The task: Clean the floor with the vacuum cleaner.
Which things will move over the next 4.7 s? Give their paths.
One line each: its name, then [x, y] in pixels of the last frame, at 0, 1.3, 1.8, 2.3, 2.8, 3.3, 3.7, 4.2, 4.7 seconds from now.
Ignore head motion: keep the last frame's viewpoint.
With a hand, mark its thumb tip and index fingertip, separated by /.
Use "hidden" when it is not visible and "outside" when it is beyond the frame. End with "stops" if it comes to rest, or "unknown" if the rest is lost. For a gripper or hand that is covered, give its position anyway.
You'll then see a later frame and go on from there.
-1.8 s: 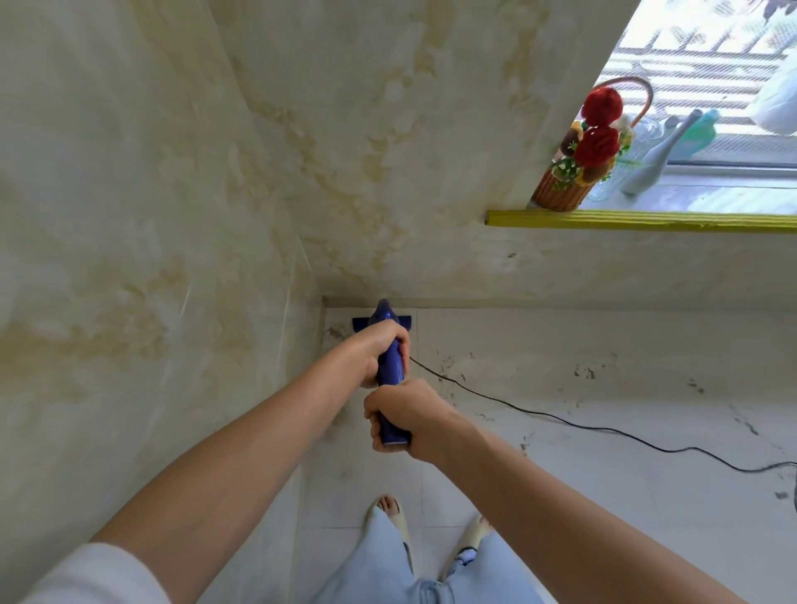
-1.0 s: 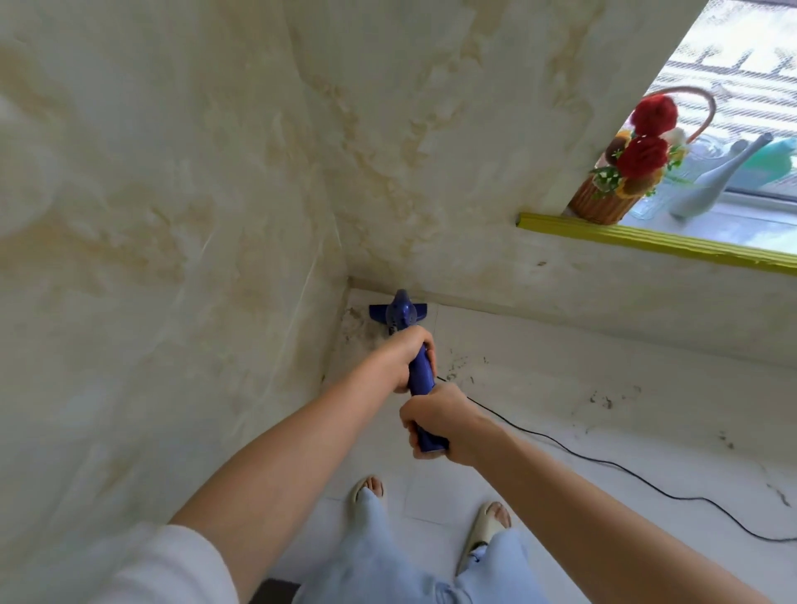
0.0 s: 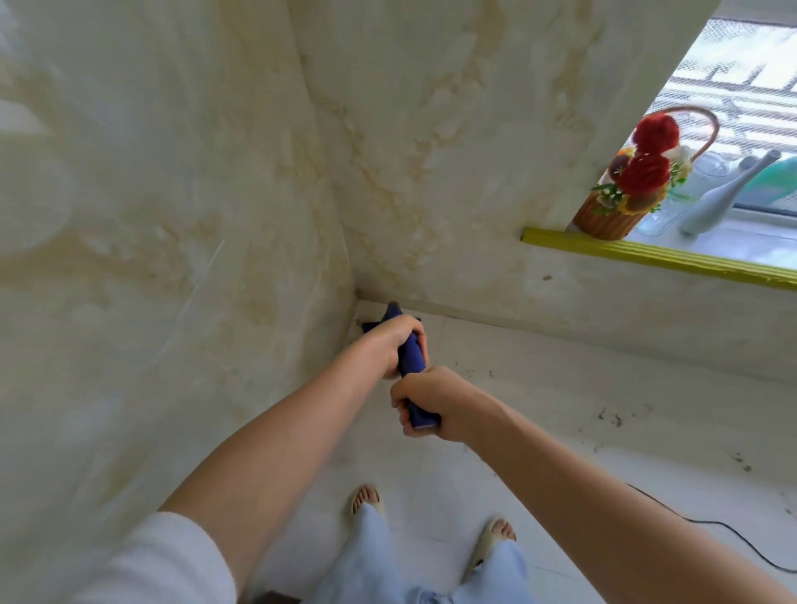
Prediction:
blue corded stick vacuum cleaner: [411, 355] [295, 326] [281, 326] [294, 328] [307, 332] [372, 340] [402, 349] [439, 349] [584, 345]
left hand: [422, 341]/[422, 344] [324, 319]/[318, 312] [314, 319]/[310, 316] [325, 324]/[317, 315] [336, 324]/[328, 318] [395, 339]/[388, 333] [423, 346]/[417, 343] [454, 339]/[452, 336] [559, 333]/[591, 338]
right hand: [400, 406]/[399, 388] [258, 365]/[267, 348] [244, 363]/[255, 348] [257, 371]/[264, 355] [277, 374]/[283, 358] [339, 384]/[346, 371] [379, 397]/[383, 382] [426, 399]/[428, 382] [616, 386]/[611, 377]

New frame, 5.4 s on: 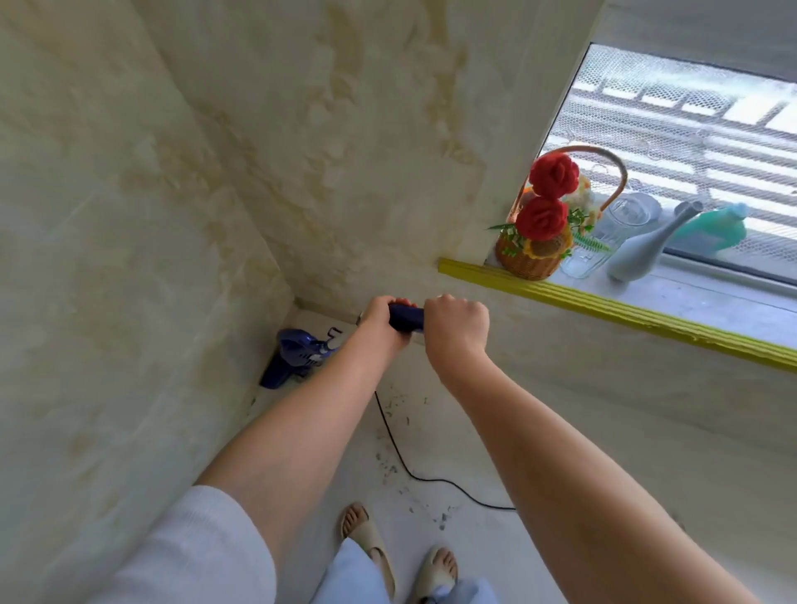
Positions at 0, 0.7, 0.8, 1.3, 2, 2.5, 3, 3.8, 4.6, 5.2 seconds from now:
blue corded stick vacuum cleaner: [402, 316] [470, 314] [467, 310] [452, 311] [465, 301] [457, 288] [454, 280] [475, 317] [447, 317] [470, 320]
left hand: [399, 308]/[397, 306] [463, 303]/[465, 303] [461, 300]/[463, 299] [445, 301]/[449, 298] [459, 291]/[462, 289] [456, 279]/[457, 276] [447, 271]/[449, 268] [452, 306]/[465, 305] [439, 310]/[440, 306] [457, 309]/[461, 308]
right hand: [443, 322]/[437, 320] [513, 317]/[496, 312] [513, 313]/[495, 309] [494, 316]/[474, 308] [509, 301]/[490, 293] [496, 289]/[485, 280] [492, 282]/[483, 272] [515, 323]/[495, 318] [484, 337]/[473, 329] [504, 339]/[496, 334]

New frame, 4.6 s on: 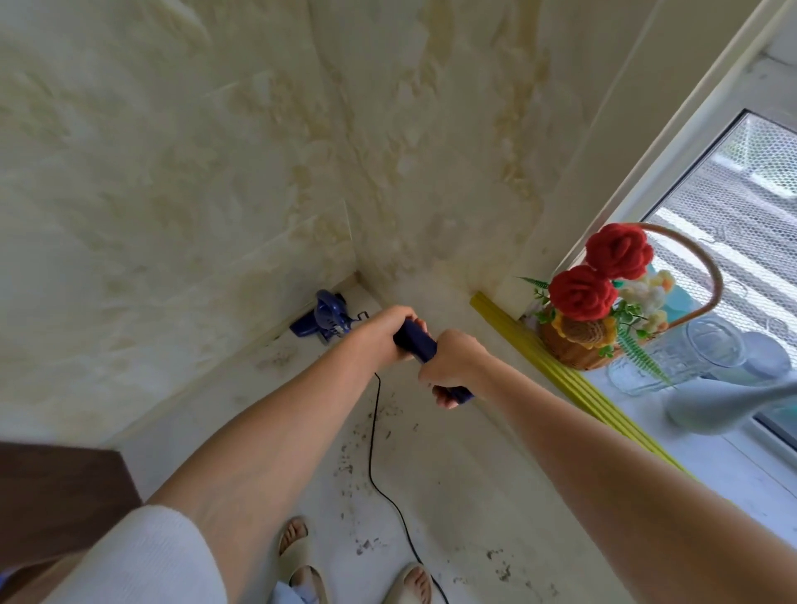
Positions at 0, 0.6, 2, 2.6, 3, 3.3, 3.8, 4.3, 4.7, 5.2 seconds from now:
blue corded stick vacuum cleaner: [412, 338] [436, 354] [446, 313] [456, 301] [444, 349] [400, 357] [365, 357] [329, 370] [303, 380] [297, 380]
left hand: [413, 327]/[410, 323] [435, 338]/[435, 338] [448, 302]/[447, 300] [457, 289]/[455, 289] [437, 337]/[435, 337] [391, 331]/[395, 334] [354, 338]/[359, 338] [327, 351]/[325, 350] [310, 360]/[307, 362] [304, 359]/[301, 360]
right hand: [433, 377]/[433, 365] [456, 392]/[454, 384] [465, 343]/[467, 330] [481, 323]/[483, 310] [470, 388]/[466, 378] [427, 403]/[422, 398] [392, 393]/[389, 397] [356, 410]/[354, 403] [329, 422]/[321, 415] [319, 424]/[310, 415]

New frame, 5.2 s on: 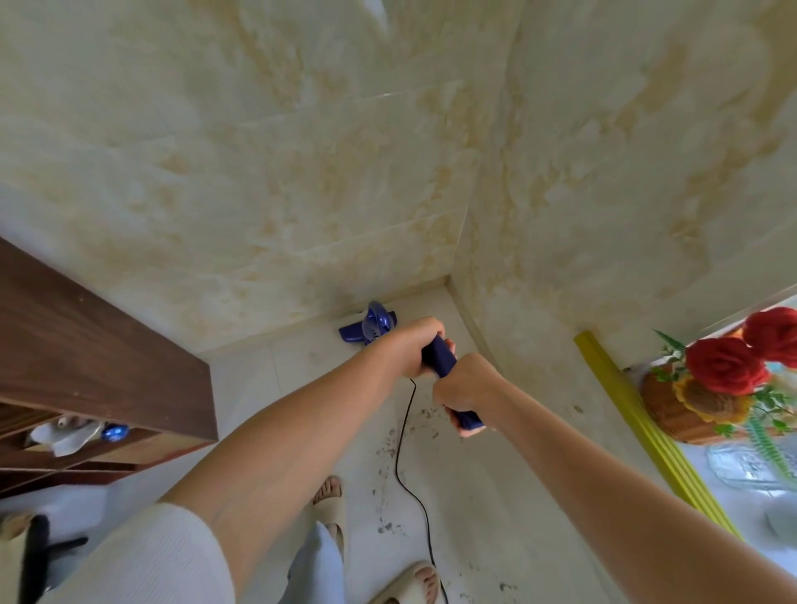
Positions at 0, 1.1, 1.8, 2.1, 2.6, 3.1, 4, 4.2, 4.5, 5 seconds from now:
blue corded stick vacuum cleaner: [438, 355] [459, 339] [462, 361] [420, 382] [325, 375] [305, 352] [290, 451] [280, 473] [273, 433] [209, 381]
left hand: [443, 339]/[443, 339] [464, 331]/[466, 332] [456, 345]/[460, 347] [417, 366]/[427, 377] [337, 364]/[333, 366] [321, 346]/[316, 351] [309, 432]/[305, 441] [299, 452]/[296, 460] [289, 410]/[282, 420] [239, 366]/[226, 370]
right hand: [454, 397]/[445, 388] [477, 377]/[472, 369] [476, 404]/[468, 397] [436, 430]/[429, 426] [330, 420]/[325, 415] [308, 402]/[300, 393] [293, 513]/[286, 505] [289, 538]/[277, 526] [276, 487]/[273, 475] [209, 427]/[197, 421]

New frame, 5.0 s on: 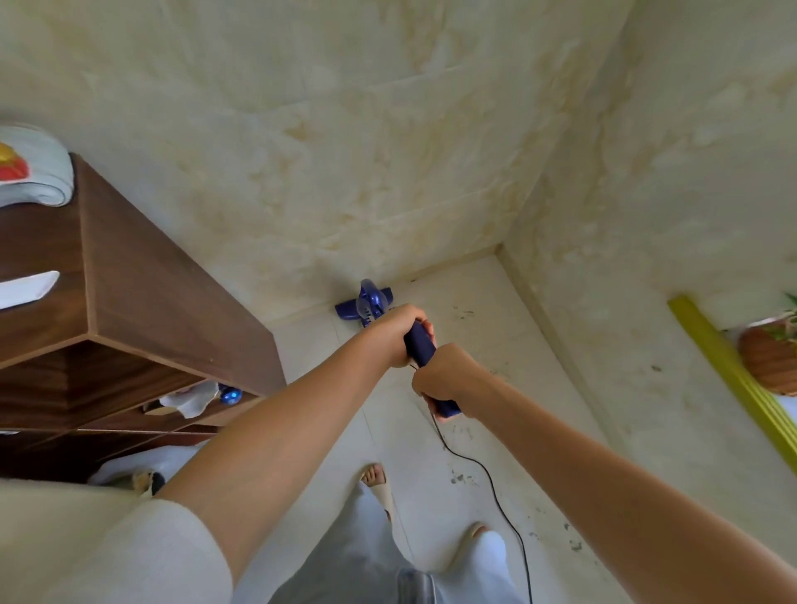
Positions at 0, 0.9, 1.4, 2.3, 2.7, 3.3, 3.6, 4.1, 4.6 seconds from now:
blue corded stick vacuum cleaner: [418, 344] [419, 382] [412, 484] [323, 380] [331, 386] [332, 428] [310, 438] [309, 420] [319, 514]
left hand: [426, 330]/[428, 333] [423, 363]/[423, 363] [416, 456]/[417, 470] [339, 366]/[334, 373] [341, 373]/[338, 379] [339, 407]/[336, 412] [323, 416]/[318, 425] [324, 394]/[317, 401] [333, 486]/[325, 503]
right hand: [436, 384]/[431, 379] [431, 433]/[426, 422] [437, 543]/[432, 537] [333, 430]/[323, 422] [341, 437]/[335, 430] [348, 482]/[339, 478] [323, 495]/[315, 488] [311, 474]/[312, 464] [311, 574]/[322, 557]

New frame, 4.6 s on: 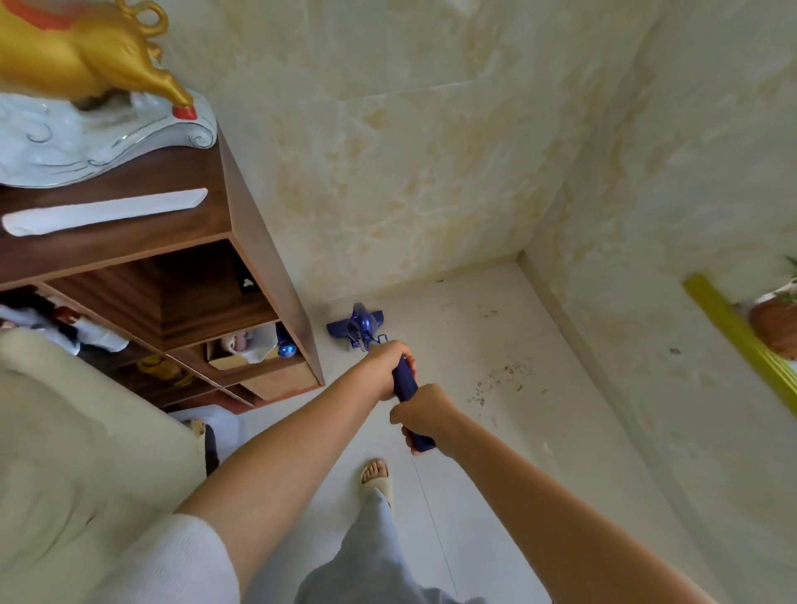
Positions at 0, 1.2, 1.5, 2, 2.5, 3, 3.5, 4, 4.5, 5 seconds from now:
blue corded stick vacuum cleaner: [403, 379] [428, 475] [384, 436] [372, 420] [383, 489] outside [433, 573] [375, 450] [374, 452] [395, 582]
left hand: [412, 364]/[410, 366] [435, 458]/[437, 464] [390, 415]/[391, 420] [378, 405]/[378, 407] [388, 465]/[380, 470] outside [443, 550]/[443, 560] [385, 431]/[386, 436] [383, 437]/[384, 441] [410, 566]/[409, 579]
right hand: [398, 420]/[404, 413] [440, 532]/[438, 512] [387, 482]/[387, 470] [370, 463]/[376, 448] [406, 536]/[403, 517] outside outside [377, 498]/[379, 481] [377, 502]/[383, 478] outside

